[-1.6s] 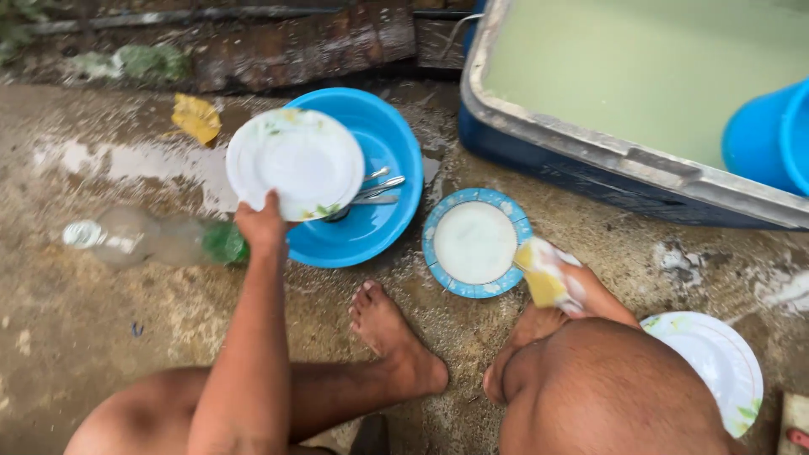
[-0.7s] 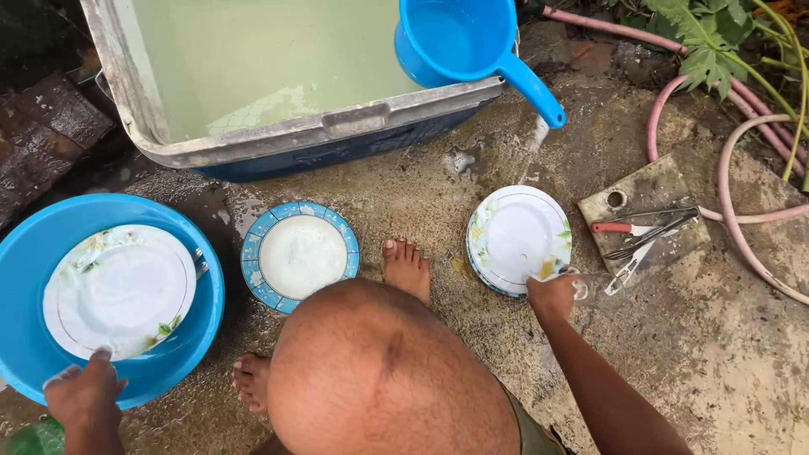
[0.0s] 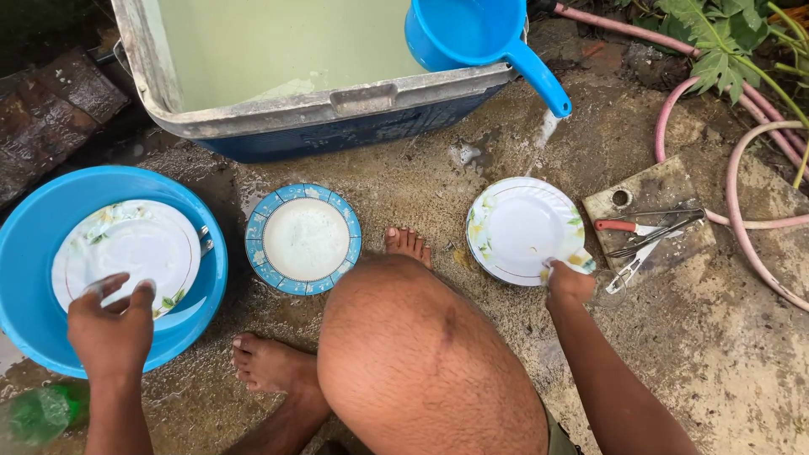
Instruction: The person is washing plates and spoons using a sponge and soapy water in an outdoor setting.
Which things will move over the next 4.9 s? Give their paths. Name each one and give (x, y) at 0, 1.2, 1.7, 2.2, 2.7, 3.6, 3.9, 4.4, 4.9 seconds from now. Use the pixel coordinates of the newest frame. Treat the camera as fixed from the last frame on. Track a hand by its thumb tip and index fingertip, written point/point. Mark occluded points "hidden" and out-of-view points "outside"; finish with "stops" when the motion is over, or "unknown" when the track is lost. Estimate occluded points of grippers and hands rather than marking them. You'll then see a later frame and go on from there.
yellow and green sponge: (575, 263) (292, 227) (299, 210) (270, 272) (268, 231) (266, 256) (263, 264) (294, 295) (307, 212)
white floral plate: (526, 230) (165, 266) (175, 284) (251, 253) (257, 267) (228, 269) (226, 251) (237, 250) (264, 254)
left hand: (148, 284)/(125, 278) (142, 320)/(149, 305) (130, 342)/(144, 325) (216, 294)/(229, 282) (230, 290)/(256, 287) (197, 289)/(219, 281) (197, 277)/(227, 283) (198, 319)/(207, 289) (224, 292)/(240, 279)
right hand: (546, 260)/(554, 265) (302, 239)/(291, 204) (302, 210)/(294, 195) (284, 279)/(257, 248) (277, 240)/(269, 212) (286, 238)/(268, 218) (271, 264)/(251, 249) (312, 295)/(276, 279) (311, 232)/(290, 214)

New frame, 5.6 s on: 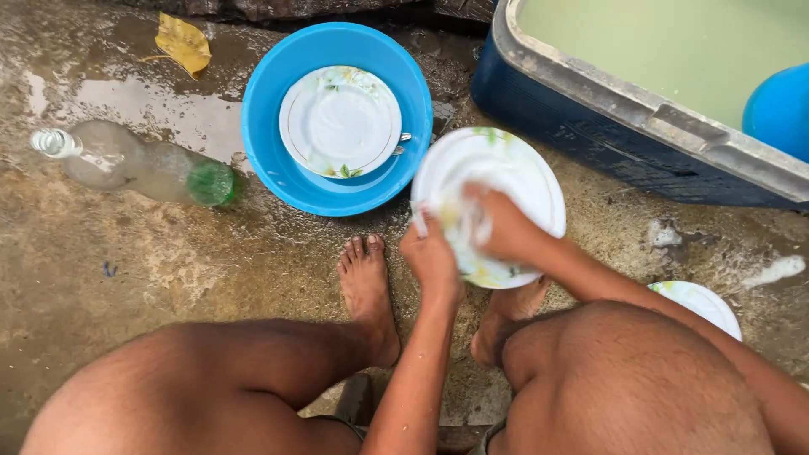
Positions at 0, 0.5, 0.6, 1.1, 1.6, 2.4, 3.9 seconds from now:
yellow and green sponge: (463, 215) (495, 171) (464, 200) (485, 216) (496, 168) (505, 181) (507, 119)
white floral plate: (488, 206) (496, 206) (495, 197) (464, 182) (460, 187) (467, 200) (493, 207)
left hand: (429, 203)/(448, 231) (434, 201)/(455, 209) (438, 198)/(456, 214) (384, 185)/(410, 180) (390, 194)/(411, 193) (407, 195)/(430, 203) (469, 221)/(477, 230)
right hand: (475, 240)/(460, 211) (492, 217)/(484, 188) (474, 228)/(468, 199) (491, 218)/(481, 194) (495, 186)/(500, 167) (502, 194)/(508, 177) (512, 125)/(494, 125)

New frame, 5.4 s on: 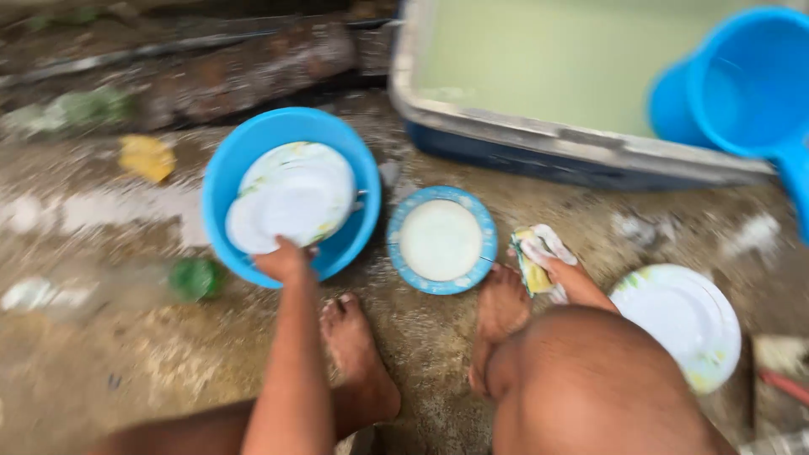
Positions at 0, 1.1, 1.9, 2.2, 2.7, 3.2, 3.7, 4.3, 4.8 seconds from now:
yellow and green sponge: (537, 259) (719, 345) (761, 352) outside (697, 257) (424, 221) (436, 223) (429, 264) (417, 156)
white floral plate: (288, 205) (293, 186) stops
white floral plate: (675, 329) (675, 329) (684, 324) (715, 321) (567, 242) (333, 214) (337, 231) (453, 232) (430, 230)
left hand: (279, 233)/(260, 237) (301, 232)/(294, 246) (330, 211)/(315, 202) (356, 202)/(350, 191) (486, 263)/(483, 212) (306, 246)/(306, 228) (304, 252)/(309, 238) (380, 236)/(413, 242) (403, 236)/(406, 224)
right hand: (517, 239)/(510, 231) (694, 345)/(747, 352) (734, 346)/(749, 341) (792, 345)/outside (673, 271)/(703, 237) (447, 238)/(433, 197) (442, 235)/(439, 211) (429, 276)/(416, 253) (402, 190)/(409, 163)

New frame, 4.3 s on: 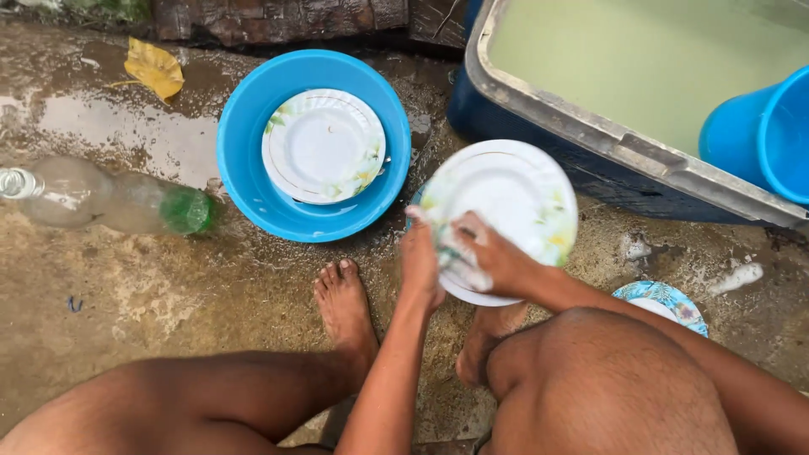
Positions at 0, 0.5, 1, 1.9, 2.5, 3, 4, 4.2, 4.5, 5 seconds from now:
yellow and green sponge: (456, 249) (472, 138) (450, 237) (485, 243) (471, 243) (505, 233) (472, 204) (492, 240) (491, 226) (532, 198)
white floral plate: (497, 221) (495, 212) (464, 188) (475, 223) (482, 232) (469, 231) (491, 228) (469, 225) (480, 228) (474, 220)
left hand: (409, 212)/(440, 225) (454, 214)/(446, 204) (408, 197)/(424, 200) (405, 217)/(423, 223) (422, 224)/(431, 227) (414, 227)/(423, 228) (422, 218)/(429, 221) (415, 215)/(423, 221) (427, 217)/(439, 222) (407, 212)/(421, 215)
right hand: (454, 261)/(446, 236) (448, 169)/(460, 144) (445, 244)/(451, 206) (486, 216)/(480, 169) (486, 275)/(467, 243) (508, 265)/(484, 228) (501, 236)/(484, 197) (488, 241)/(484, 227) (507, 222)/(503, 195) (518, 222)/(528, 179)

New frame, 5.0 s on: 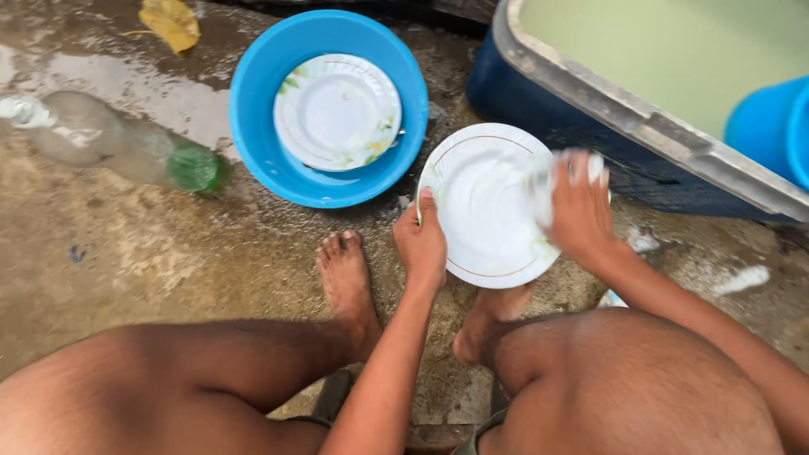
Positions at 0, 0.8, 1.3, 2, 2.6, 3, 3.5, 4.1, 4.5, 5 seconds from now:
yellow and green sponge: (554, 187) (552, 157) (504, 202) (505, 211) (507, 218) (481, 208) (712, 359) (709, 349) (732, 293) (529, 168)
white floral plate: (493, 205) (500, 213) (446, 169) (464, 201) (331, 128) (334, 115) (351, 114) stops
plate with blue leaf-patterned rim: (613, 301) (613, 301) (613, 301) (613, 301) (613, 301) (613, 301) (613, 301) (706, 285) (707, 225) (447, 167)
left hand: (427, 190)/(440, 195) (463, 231)/(465, 233) (462, 226)/(465, 237) (437, 226)/(437, 231) (315, 159)/(299, 160) (323, 167)/(322, 170) (337, 166)/(319, 162) (436, 155)/(440, 147) (548, 213)/(552, 153) (426, 169)/(428, 149)
right hand: (537, 211)/(551, 167) (530, 152)/(528, 135) (493, 200)/(496, 181) (484, 187)/(460, 188) (496, 228)/(502, 205) (491, 226)/(487, 209) (683, 350)/(705, 357) (706, 328)/(719, 327) (709, 268)/(731, 264) (512, 161)/(532, 135)

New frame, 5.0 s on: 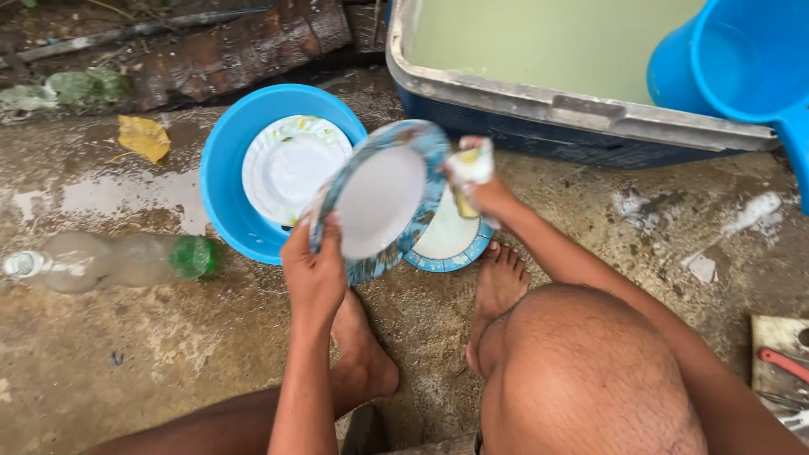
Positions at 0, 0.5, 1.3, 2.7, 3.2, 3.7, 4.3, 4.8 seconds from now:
yellow and green sponge: (470, 173) (452, 180) (443, 203) (432, 202) (459, 228) (425, 261) (469, 189) (467, 186)
plate with blue leaf-patterned rim: (379, 201) (338, 208) (408, 217) (415, 220) (399, 223) (415, 230) (447, 216) (440, 220)
left hand: (340, 217)/(340, 197) (291, 234)/(301, 217) (348, 225)/(368, 216) (361, 227)/(379, 219) (360, 227)/(372, 217) (364, 238)/(381, 233) (387, 216)/(408, 217) (385, 219)/(408, 220)
right hand: (451, 172)/(463, 141) (448, 203)/(450, 182) (442, 226)/(425, 211) (447, 237)/(429, 212) (455, 232)/(448, 217) (442, 266)/(424, 243) (474, 217)/(465, 196) (468, 214)/(459, 187)

